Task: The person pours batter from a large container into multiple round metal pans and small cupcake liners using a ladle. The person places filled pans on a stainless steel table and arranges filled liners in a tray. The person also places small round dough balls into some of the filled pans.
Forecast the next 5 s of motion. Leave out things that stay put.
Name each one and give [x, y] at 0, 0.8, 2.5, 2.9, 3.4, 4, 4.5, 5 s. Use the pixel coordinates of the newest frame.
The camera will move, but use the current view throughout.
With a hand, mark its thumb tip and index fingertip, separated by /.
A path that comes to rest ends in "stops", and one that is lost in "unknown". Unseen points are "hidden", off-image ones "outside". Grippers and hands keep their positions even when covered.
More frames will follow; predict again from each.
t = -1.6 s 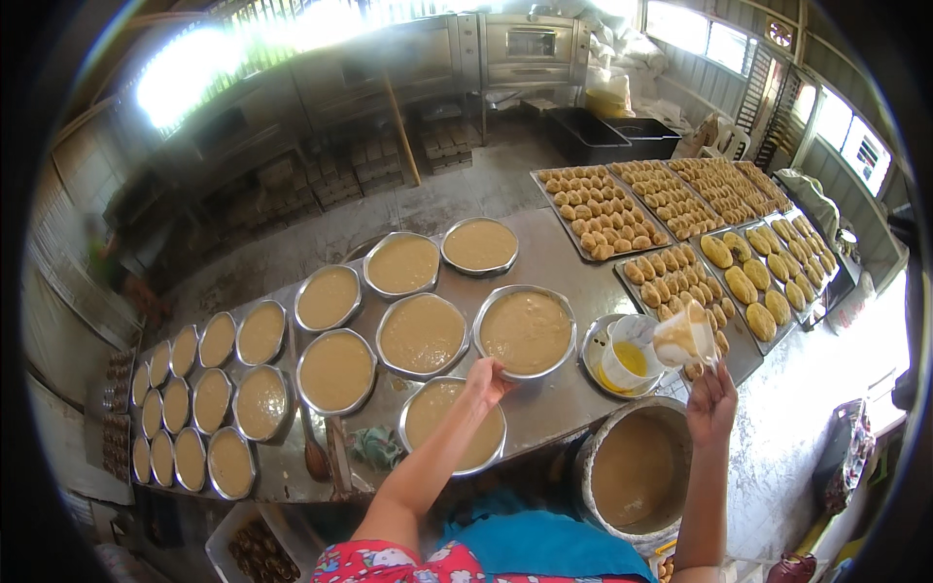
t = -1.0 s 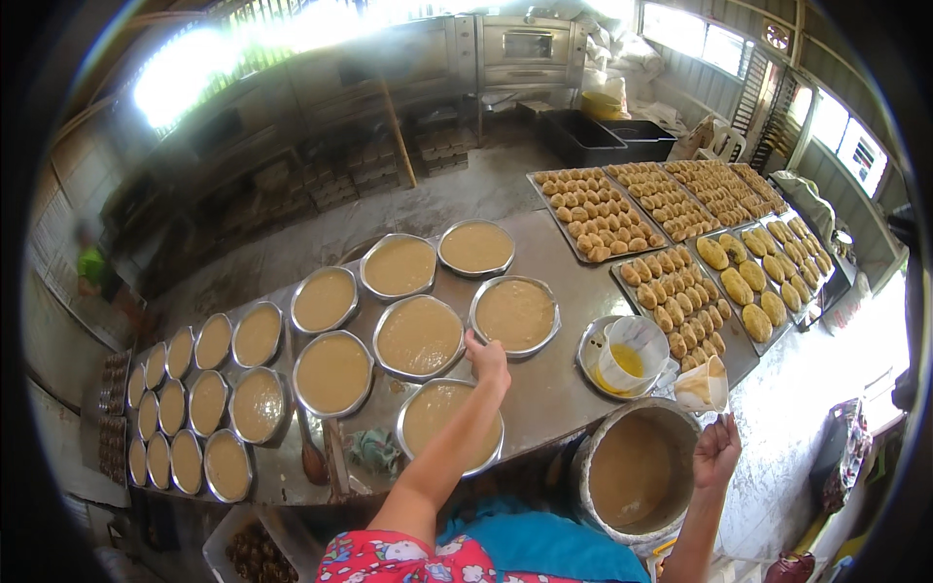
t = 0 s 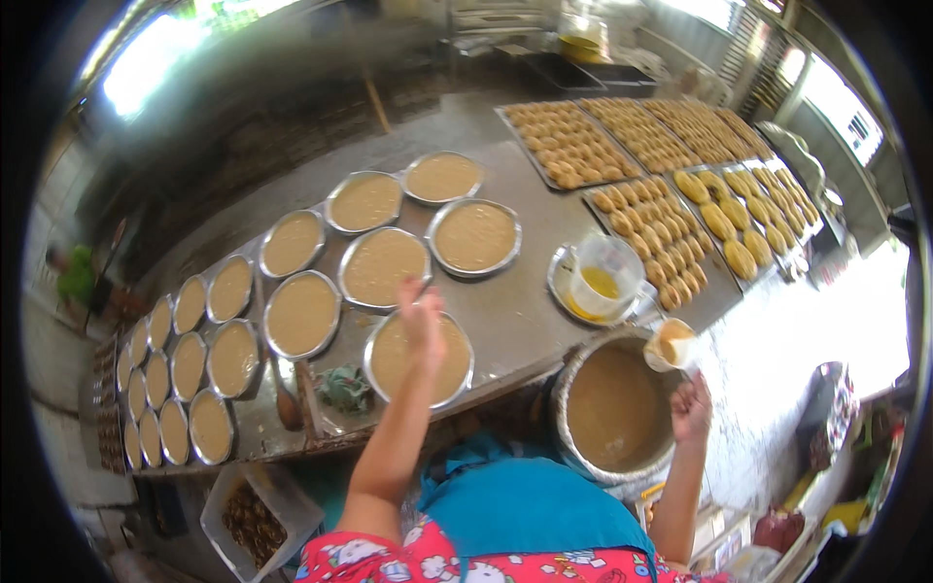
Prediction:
small white plastic scoop cup: [671, 347] [618, 404] [614, 403] [617, 390] [619, 392] [647, 385] [660, 398] [685, 399]
left hand: [433, 297]/[413, 276] [398, 418]/[383, 406] [401, 455]/[390, 442] [386, 454]/[376, 439] [378, 466]/[368, 452] [401, 473]/[387, 459] [455, 496]/[440, 483] [445, 534]/[431, 526]
right hand: [700, 372]/[697, 380] [640, 413]/[641, 420] [619, 422]/[622, 425] [618, 414]/[622, 417] [620, 413]/[625, 416] [648, 411]/[653, 412] [666, 425]/[672, 428] [696, 424]/[695, 422]

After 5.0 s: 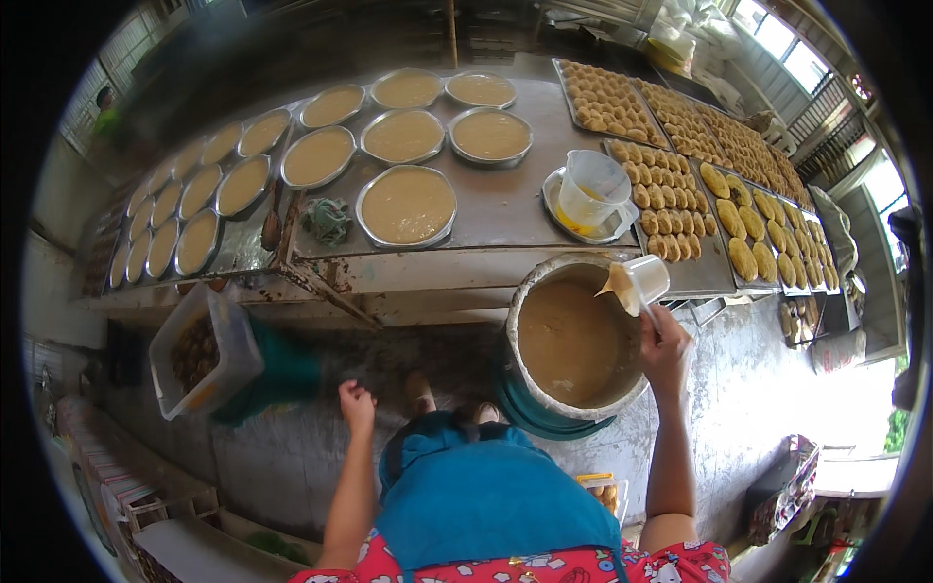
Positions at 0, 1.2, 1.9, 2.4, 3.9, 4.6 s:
small white plastic scoop cup: [639, 281] [601, 352] [597, 324] [579, 354] [593, 173] [593, 173]
left hand: [363, 393]/[354, 381] [369, 444]/[365, 435] [349, 395]/[350, 394] [326, 354]/[326, 354] [312, 366]/[312, 363] [320, 393]/[317, 386]
right hand: [647, 318]/[647, 316] [603, 342]/[606, 342] [616, 329]/[616, 334] [597, 341]/[598, 351] [632, 156]/[637, 164] [622, 208]/[621, 208]

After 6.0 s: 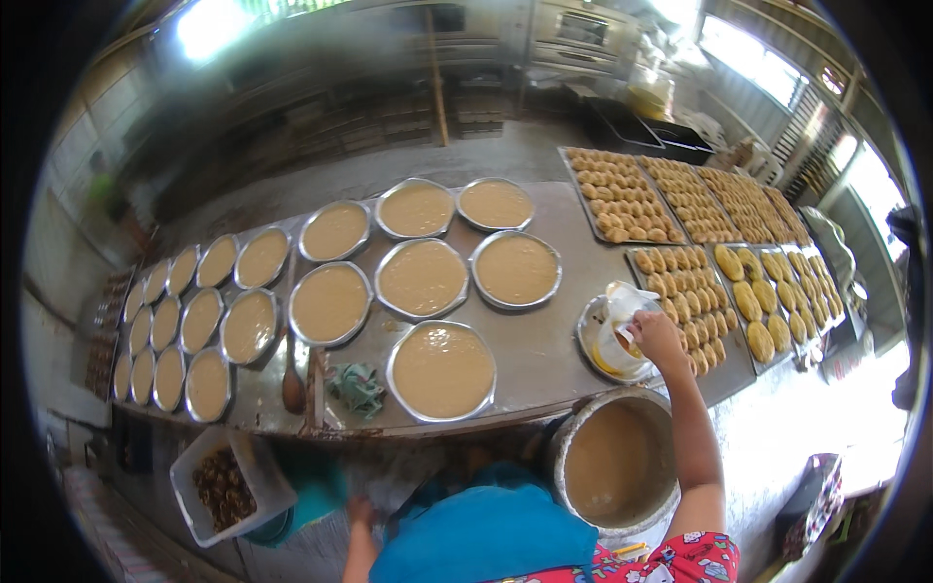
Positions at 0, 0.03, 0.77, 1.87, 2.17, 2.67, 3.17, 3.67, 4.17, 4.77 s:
left hand: [369, 499]/[369, 494] [369, 503]/[369, 499] [363, 546]/[362, 540] [384, 580]/[384, 579] [374, 574]/[374, 573] [363, 565]/[363, 559] outside outside outside outside
right hand: [630, 328]/[637, 326] [630, 328]/[637, 326] [528, 399]/[522, 397] [509, 419]/[507, 422] [509, 403]/[509, 405] [482, 427]/[487, 410] unknown

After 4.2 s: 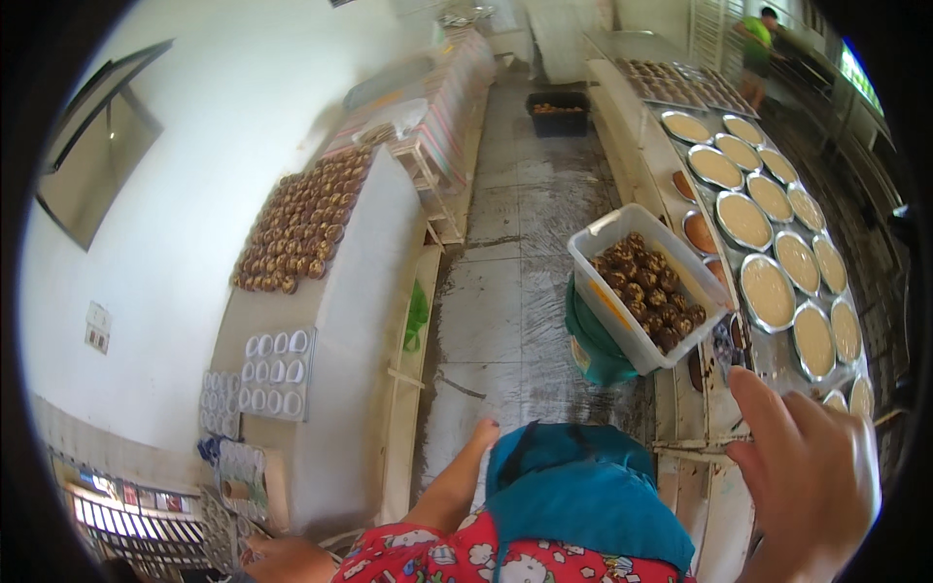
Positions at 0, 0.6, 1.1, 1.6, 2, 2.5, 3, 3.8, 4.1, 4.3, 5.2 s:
left hand: [495, 429]/[499, 431] [472, 361]/[474, 363] [463, 264]/[466, 266] [475, 183]/[477, 184] [529, 165]/[530, 169] [599, 81]/[598, 80] [663, 52]/[664, 48] [711, 81]/[716, 76] [712, 83]/[720, 78] [712, 83]/[721, 78] [711, 75]/[720, 69]
right hand: [748, 449]/[752, 390] [670, 273]/[664, 263] [621, 170]/[617, 166] [571, 134]/[570, 134] [600, 119]/[599, 120] [619, 73]/[618, 73] [636, 53]/[639, 54] [650, 53]/[653, 54] stops

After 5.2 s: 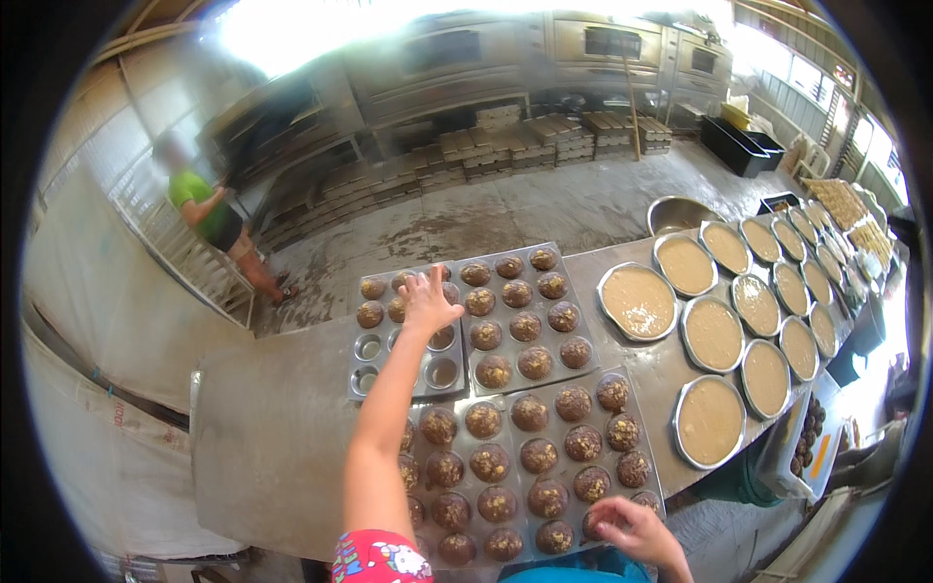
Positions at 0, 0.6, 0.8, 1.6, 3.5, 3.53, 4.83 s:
chocolate muffin with nut topping: [449, 294] [689, 454] [759, 489] [854, 516] [869, 286] [867, 285] [861, 278]
left hand: [457, 310]/[438, 270] [697, 486]/[734, 443] [772, 520]/[810, 477] [858, 475]/[866, 460] [873, 284]/[871, 282] [871, 282]/[869, 280] [850, 283]/[846, 281]
right hand: [601, 525]/[596, 509] [721, 458]/[705, 442] [780, 493]/[772, 477] unknown

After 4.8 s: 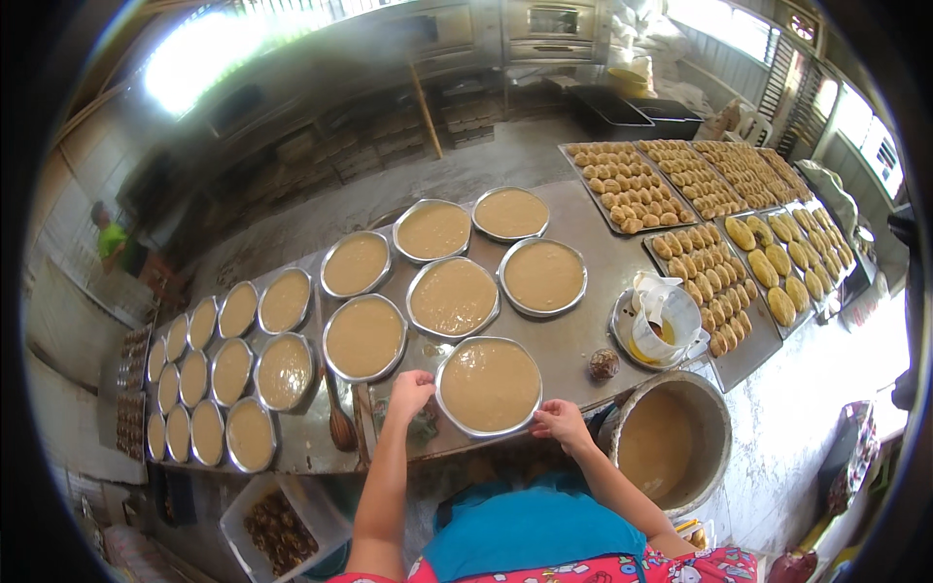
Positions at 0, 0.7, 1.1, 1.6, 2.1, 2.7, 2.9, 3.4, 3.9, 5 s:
round metal pan of batter: [544, 275] [544, 275] [544, 275] [544, 275] [544, 275] [546, 280] [552, 289] [549, 299] stops
round metal pan of batter: [488, 386] [505, 374] [508, 364] [529, 333] [563, 240] [591, 214] [591, 222] [585, 235] [588, 235] [584, 226]
left hand: [432, 387]/[431, 379] [450, 383]/[452, 378] [451, 372]/[453, 366] [472, 338]/[475, 334] [517, 302]/[523, 303] [531, 307]/[536, 313] [536, 316]/[541, 322] [534, 330]/[540, 334] [534, 333]/[539, 337] [532, 325]/[537, 330]
right hand: [536, 410]/[534, 409] [554, 394]/[558, 389] [555, 388]/[560, 384] [574, 357]/[581, 352] [597, 274]/[603, 271] [604, 243]/[610, 246] [606, 247]/[613, 252] [602, 260]/[607, 264] [598, 264]/[600, 260] [600, 258]/[618, 249]

